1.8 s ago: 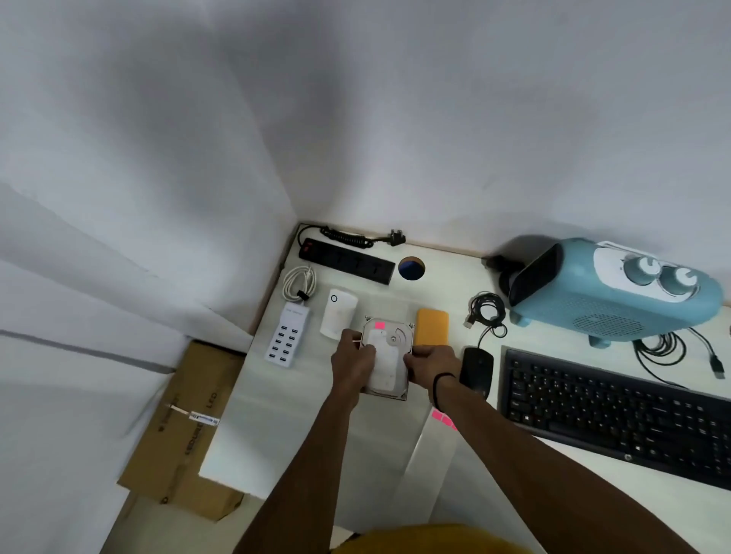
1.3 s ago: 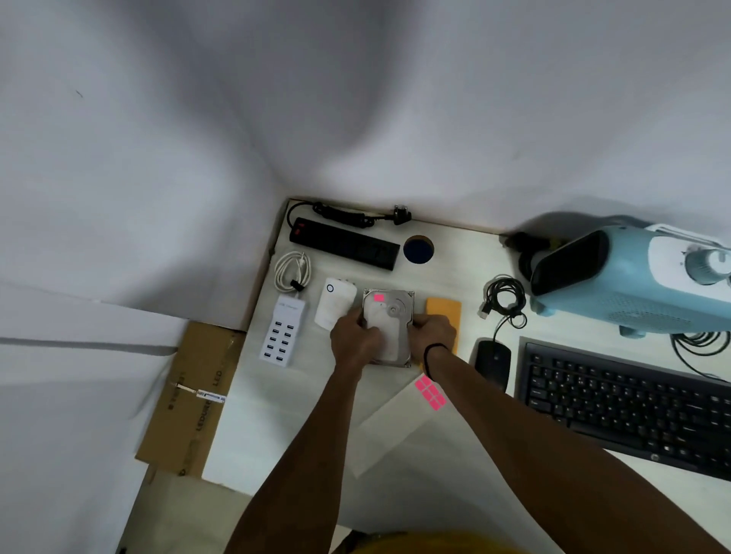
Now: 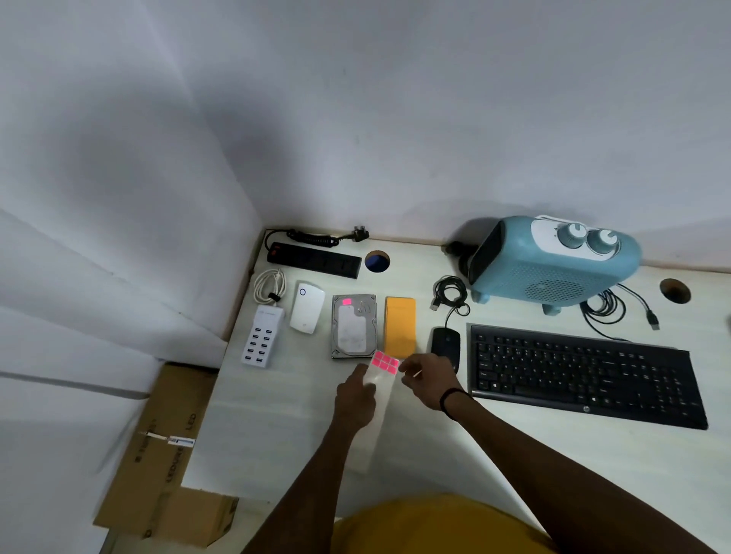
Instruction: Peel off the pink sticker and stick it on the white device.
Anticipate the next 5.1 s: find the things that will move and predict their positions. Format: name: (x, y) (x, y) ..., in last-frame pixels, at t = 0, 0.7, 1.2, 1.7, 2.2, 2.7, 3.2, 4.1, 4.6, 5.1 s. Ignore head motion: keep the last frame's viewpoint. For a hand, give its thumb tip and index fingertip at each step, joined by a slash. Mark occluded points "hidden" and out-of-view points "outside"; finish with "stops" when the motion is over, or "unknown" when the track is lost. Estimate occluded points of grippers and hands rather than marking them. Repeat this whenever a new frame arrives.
clear sheet of pink stickers: (372, 409) (392, 410) (408, 431) (421, 399) (415, 387) (403, 394) (394, 397) stops
small white device with ring button: (306, 307) (306, 307) (306, 307) (306, 307) (306, 307) (306, 307) (306, 307) (305, 300) (311, 303) (327, 331)
pink sticker: hidden hidden hidden (454, 361) (476, 374) (431, 374) (342, 334) (337, 310) (371, 327) (344, 320)
left hand: (382, 374)/(373, 375) (376, 380)/(385, 383) (399, 392)/(406, 397) (404, 402)/(397, 396) (404, 401)/(389, 391) (399, 403)/(391, 417) (317, 328)/(308, 334) (302, 315)/(295, 303) (308, 326)/(300, 292) (339, 356)/(320, 312)
right hand: (406, 378)/(402, 371) (383, 372)/(381, 366) (411, 385)/(405, 385) (457, 363)/(457, 367) (477, 378)/(477, 382) (426, 374)/(428, 380) (343, 338)/(343, 339) (339, 315)/(340, 308) (369, 336)/(371, 329) (352, 328)/(344, 325)

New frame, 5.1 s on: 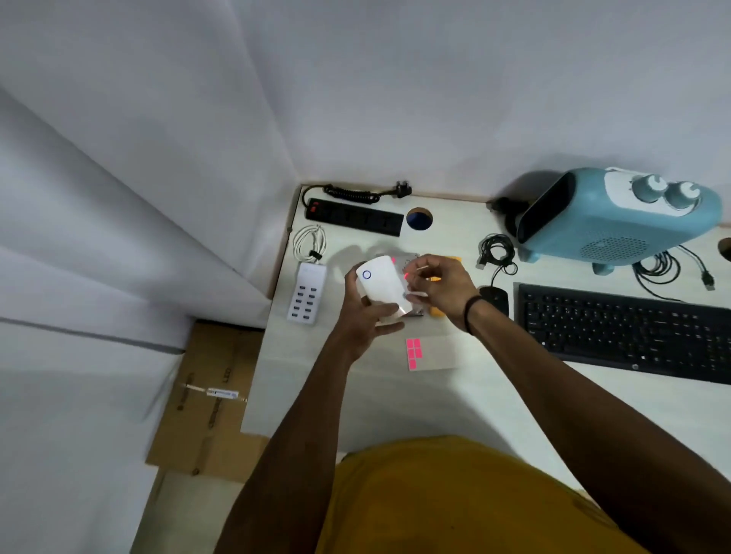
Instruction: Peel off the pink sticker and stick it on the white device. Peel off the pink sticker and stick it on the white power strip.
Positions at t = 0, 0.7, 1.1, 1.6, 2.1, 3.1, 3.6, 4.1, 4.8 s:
small white device with ring button: (384, 287) (414, 303) (417, 304) (392, 312) (354, 289) (353, 276) stops
pink sticker: (405, 275) (418, 280) (422, 281) (399, 291) (359, 276) (358, 261) stops
left hand: (399, 312)/(376, 268) (425, 329)/(408, 271) (427, 319)/(414, 271) (384, 291)/(380, 282) (350, 285)/(345, 271) (388, 303)/(384, 288) (412, 357)/(401, 345) (420, 358)/(416, 352) (424, 360)/(417, 351)
right hand: (412, 284)/(406, 280) (422, 280)/(438, 262) (421, 282)/(429, 281) (408, 299)/(407, 296) (365, 290)/(367, 276) (400, 307)/(401, 294) (457, 375)/(446, 348) (457, 385)/(449, 350) (449, 380)/(448, 349)

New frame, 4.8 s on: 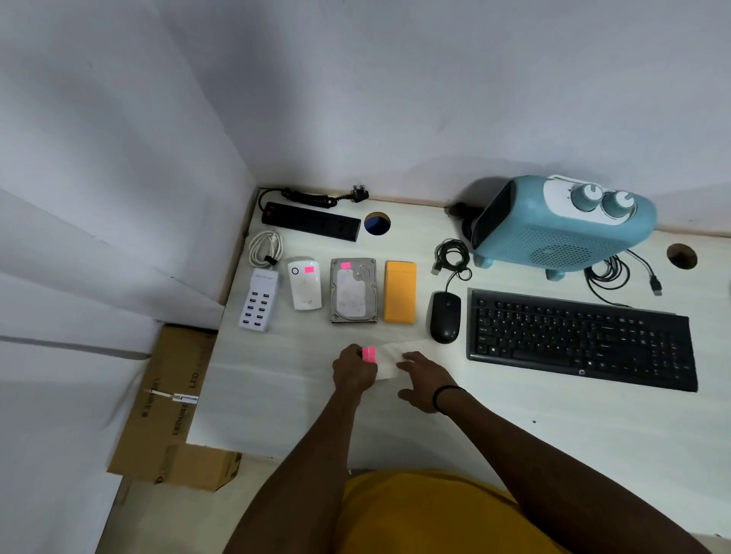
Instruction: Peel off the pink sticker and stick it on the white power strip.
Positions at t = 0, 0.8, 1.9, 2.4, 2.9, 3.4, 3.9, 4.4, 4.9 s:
white USB power strip with cord: (258, 300) (258, 300) (258, 300) (258, 300) (262, 285) (244, 283) (260, 307) (278, 320) (276, 327)
pink sticker: hidden hidden (388, 340) (319, 314) (305, 292) (271, 267) (250, 282) (254, 296) (271, 295)
left hand: (375, 369)/(369, 360) (383, 373)/(385, 367) (362, 371)/(360, 369) (279, 309)/(262, 301) (279, 293)/(264, 268) (230, 266)/(247, 263) (238, 289)/(269, 271) (257, 297)/(289, 279) (270, 297)/(289, 284)
right hand: (397, 389)/(399, 358) (383, 364)/(383, 359) (390, 345)/(389, 346) (318, 314)/(321, 311) (308, 294)/(312, 292) (274, 270)/(274, 266) (253, 284)/(276, 267) (254, 292)/(293, 281) (274, 296)/(288, 295)

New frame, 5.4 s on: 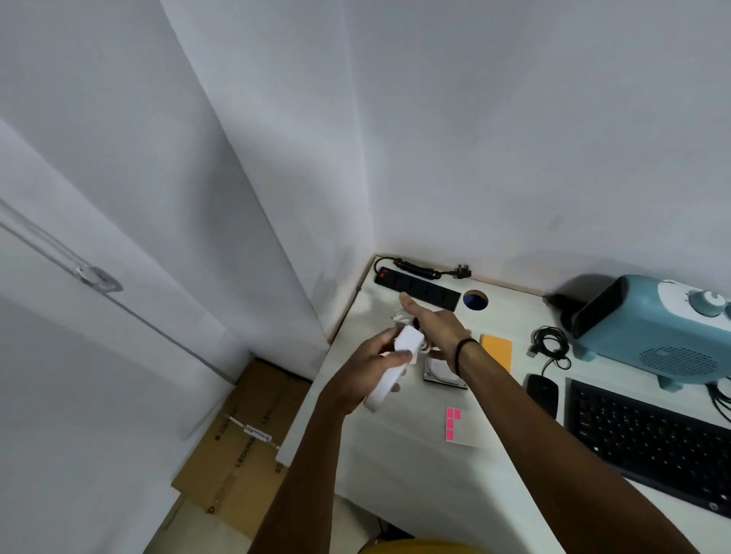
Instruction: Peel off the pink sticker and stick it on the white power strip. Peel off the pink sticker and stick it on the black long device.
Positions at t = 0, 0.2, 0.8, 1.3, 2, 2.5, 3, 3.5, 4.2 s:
white USB power strip with cord: (392, 368) (378, 376) (354, 337) (358, 340) (355, 351) stops
left hand: (408, 356)/(408, 332) (393, 368)/(381, 334) (368, 342)/(347, 321) (370, 345)/(352, 324) (422, 355)/(408, 333) (447, 426)/(444, 402) (452, 430)/(455, 409) (458, 436)/(453, 414) (465, 425)/(459, 422)
right hand: (398, 299)/(405, 332) (387, 318)/(390, 329) (367, 301)/(369, 299) (376, 299)/(384, 292) (431, 335)/(427, 321) (492, 445)/(483, 423) (486, 449)/(481, 415) (492, 460)/(484, 422) (490, 426)/(485, 415)

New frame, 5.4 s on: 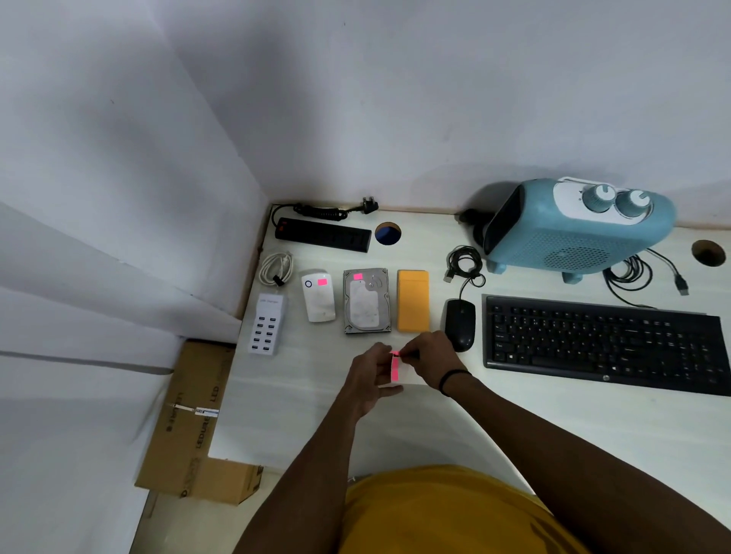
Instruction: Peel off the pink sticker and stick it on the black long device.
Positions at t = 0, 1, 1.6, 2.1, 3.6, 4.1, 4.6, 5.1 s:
long black power strip with cord: (322, 234) (322, 234) (322, 234) (322, 234) (324, 234) (325, 233) (313, 190) (341, 259)
pink sticker: (396, 353) (398, 353) (401, 358) (409, 353) (356, 231) (361, 214) (367, 194) (356, 186)
left hand: (390, 352)/(400, 359) (395, 356)/(399, 356) (399, 363)/(402, 358) (395, 362)/(398, 359) (313, 247)/(332, 219) (320, 251)/(340, 217) (318, 198)/(336, 173) (338, 247)/(390, 237)
right hand: (404, 356)/(400, 351) (402, 354)/(406, 355) (401, 358)/(403, 358) (410, 362)/(408, 357) (356, 235)/(356, 234) (367, 243)/(366, 248) (373, 195)/(371, 191) (365, 182)/(365, 177)

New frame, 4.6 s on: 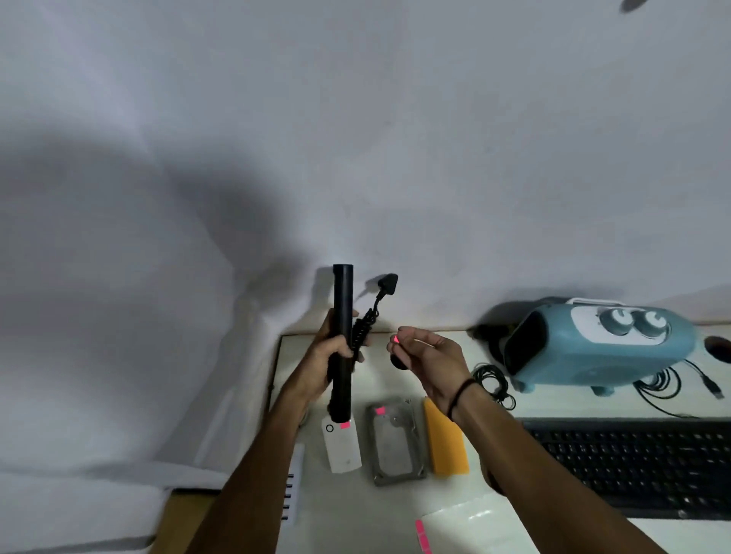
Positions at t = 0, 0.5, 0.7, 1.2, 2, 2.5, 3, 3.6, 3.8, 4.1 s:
long black power strip with cord: (342, 343) (402, 459) (426, 481) (450, 499) (453, 497) (444, 458) (391, 403) (347, 361) (342, 365) (346, 358)
pink sticker: (395, 339) (416, 376) (423, 381) (441, 395) (441, 375) (448, 362) (416, 351) hidden hidden hidden
left hand: (350, 354)/(362, 321) (393, 429)/(444, 407) (407, 445)/(465, 429) (432, 459)/(490, 437) (442, 375)/(472, 386) (425, 390)/(469, 391) (406, 418)/(400, 395) (336, 378)/(344, 346) (331, 386)/(342, 351) (337, 381)/(341, 347)
right hand: (402, 341)/(399, 336) (428, 373)/(423, 364) (435, 384)/(434, 383) (441, 393)/(476, 374) (442, 384)/(435, 376) (458, 355)/(430, 359) (417, 338)/(401, 348) (377, 327)/(383, 315) (371, 333)/(374, 321) (379, 342)/(383, 327)

